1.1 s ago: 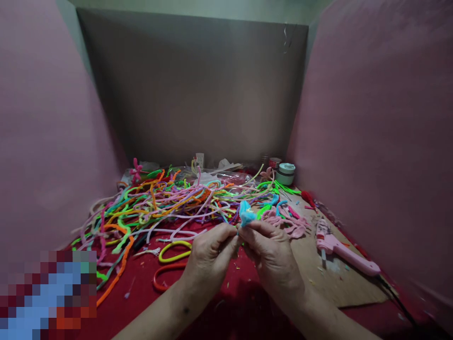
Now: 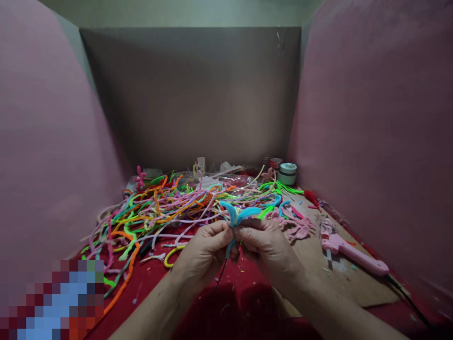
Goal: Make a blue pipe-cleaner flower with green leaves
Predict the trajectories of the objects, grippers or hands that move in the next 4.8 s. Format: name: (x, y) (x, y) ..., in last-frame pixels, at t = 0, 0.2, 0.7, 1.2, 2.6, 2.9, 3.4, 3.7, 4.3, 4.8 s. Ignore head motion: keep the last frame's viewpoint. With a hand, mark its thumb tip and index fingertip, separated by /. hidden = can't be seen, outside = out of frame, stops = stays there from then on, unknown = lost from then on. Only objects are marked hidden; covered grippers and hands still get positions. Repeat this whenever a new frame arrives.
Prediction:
blue pipe-cleaner flower on a wire stem: (235, 219) (232, 218) (222, 208) (226, 210) (236, 222) (231, 218) (233, 217) (231, 215) (215, 206) (202, 198)
pink hot glue gun: (340, 246) (340, 246) (340, 246) (340, 246) (340, 246) (340, 246) (336, 241) (350, 232) (293, 234) (246, 215)
blue pipe-cleaner petal: (282, 207) (282, 207) (281, 208) (278, 203) (255, 225) (246, 215) (249, 216) (246, 214) (227, 204) (209, 198)
left hand: (236, 228)/(237, 240) (231, 228)/(234, 237) (226, 218)/(224, 224) (227, 221)/(226, 228) (238, 233)/(241, 238) (233, 227)/(236, 233) (235, 229)/(235, 231) (232, 226)/(232, 229) (218, 215)/(219, 219) (203, 205)/(204, 213)
right hand: (234, 230)/(236, 239) (233, 230)/(233, 236) (281, 199)/(272, 198) (277, 198)/(279, 197) (265, 227)/(264, 227) (316, 243)/(307, 233) (347, 250)/(338, 237) (354, 244)/(349, 229) (308, 252)/(304, 253) (267, 232)/(270, 238)

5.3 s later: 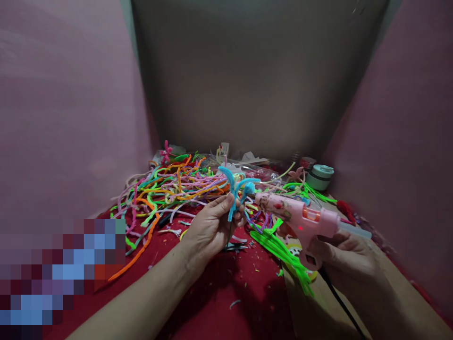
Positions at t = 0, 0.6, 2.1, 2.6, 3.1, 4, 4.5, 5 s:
pink hot glue gun: (306, 220) (307, 222) (308, 226) (307, 227) (306, 229) (307, 229) (307, 230) hidden
right hand: (311, 243)/(305, 242) (312, 246)/(310, 250) (311, 251)/(296, 226) (310, 253)/(299, 244) (311, 252)/(296, 234) (311, 256)/(299, 235) (310, 258)/(300, 241) unknown

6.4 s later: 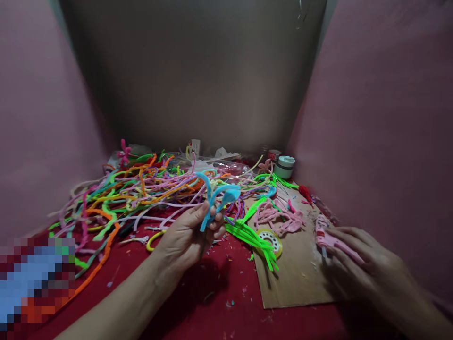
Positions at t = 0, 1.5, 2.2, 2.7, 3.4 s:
blue pipe-cleaner flower on a wire stem: (212, 194) (236, 206) (243, 212) (244, 217) (243, 217)
blue pipe-cleaner petal: (229, 196) (255, 213) (257, 216) (250, 227) (259, 226)
left hand: (212, 205)/(214, 211) (230, 221)/(230, 231) (231, 229)/(227, 238) (232, 232)/(228, 241) (226, 235)/(224, 256)
right hand: (327, 249)/(318, 237) (233, 223)/(235, 226) (234, 227)/(234, 229) (234, 231)/(235, 236) (228, 233)/(228, 228)

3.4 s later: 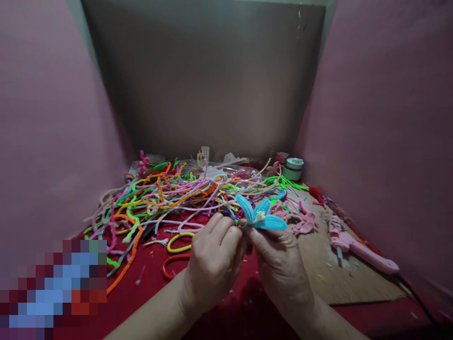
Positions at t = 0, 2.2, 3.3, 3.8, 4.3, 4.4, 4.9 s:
blue pipe-cleaner flower on a wire stem: (258, 216) (236, 198) (233, 197) (233, 196) (234, 196) (234, 196) (245, 207)
blue pipe-cleaner petal: (281, 195) (280, 195) (283, 186) (279, 195) (280, 188) (279, 188) (267, 214)
left hand: (243, 234)/(243, 252) (238, 211)/(243, 224) (237, 211)/(240, 220) (237, 211)/(240, 222) (238, 211)/(241, 221) (238, 211)/(241, 221) (247, 218)/(253, 234)
right hand: (245, 231)/(245, 226) (284, 194)/(280, 195) (281, 186)/(283, 189) (289, 201)/(289, 200) (286, 189)/(286, 193) (286, 189)/(286, 194) (275, 209)/(272, 214)

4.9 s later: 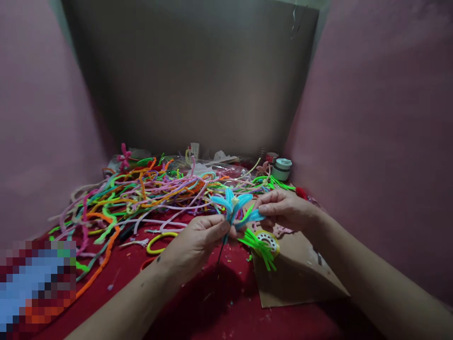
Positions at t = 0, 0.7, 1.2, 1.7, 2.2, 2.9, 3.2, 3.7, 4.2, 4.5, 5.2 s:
blue pipe-cleaner flower on a wire stem: (230, 208) (225, 201) (225, 201) (205, 188) (187, 178) (194, 182) stops
pink hot glue gun: (324, 239) (327, 240) (323, 235) (304, 194) (252, 211) (248, 215) stops
blue pipe-cleaner petal: (252, 215) (248, 213) (249, 214) (228, 193) (207, 183) (211, 188) stops
left hand: (231, 220)/(237, 236) (228, 217)/(233, 229) (231, 219)/(233, 228) (212, 206)/(215, 212) (195, 193)/(199, 199) (199, 197)/(206, 205) stops
right hand: (260, 210)/(258, 215) (345, 256)/(334, 238) (331, 244)/(327, 241) (298, 205)/(274, 198) (244, 223)/(234, 222) (242, 232)/(246, 244) (241, 232)/(246, 242) (242, 234)/(246, 244) (241, 235)/(250, 248) (242, 235)/(239, 239) (242, 234)/(240, 240)

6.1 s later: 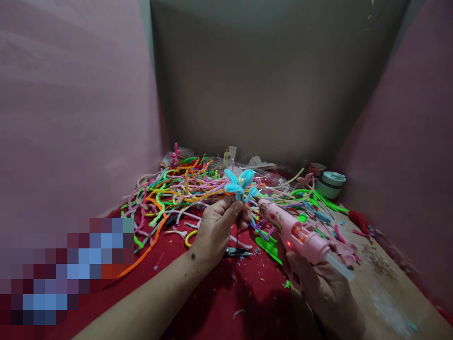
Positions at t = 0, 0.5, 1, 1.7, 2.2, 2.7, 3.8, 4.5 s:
blue pipe-cleaner flower on a wire stem: (239, 184) (237, 184) (248, 189) (264, 206) (272, 210) (277, 216) (285, 229) (283, 222)
pink hot glue gun: (297, 235) (347, 265) (404, 288) (447, 315) stops
blue pipe-cleaner petal: (252, 193) (255, 191) (268, 200) (293, 222) (309, 227) (297, 221) (308, 240) (297, 239)
left hand: (244, 202)/(249, 213) (245, 201)/(249, 210) (256, 208)/(259, 218) (274, 232)/(277, 242) (276, 233)/(280, 248) (281, 237)/(285, 251) (287, 250)/(289, 267) (273, 247)/(273, 264)
right hand: (286, 256)/(280, 248) (353, 285)/(344, 258) (413, 298)/(395, 279) (280, 233)/(274, 248) (287, 238)/(283, 236) (278, 235)/(271, 227) (285, 243)/(282, 245) (280, 244)/(277, 252)

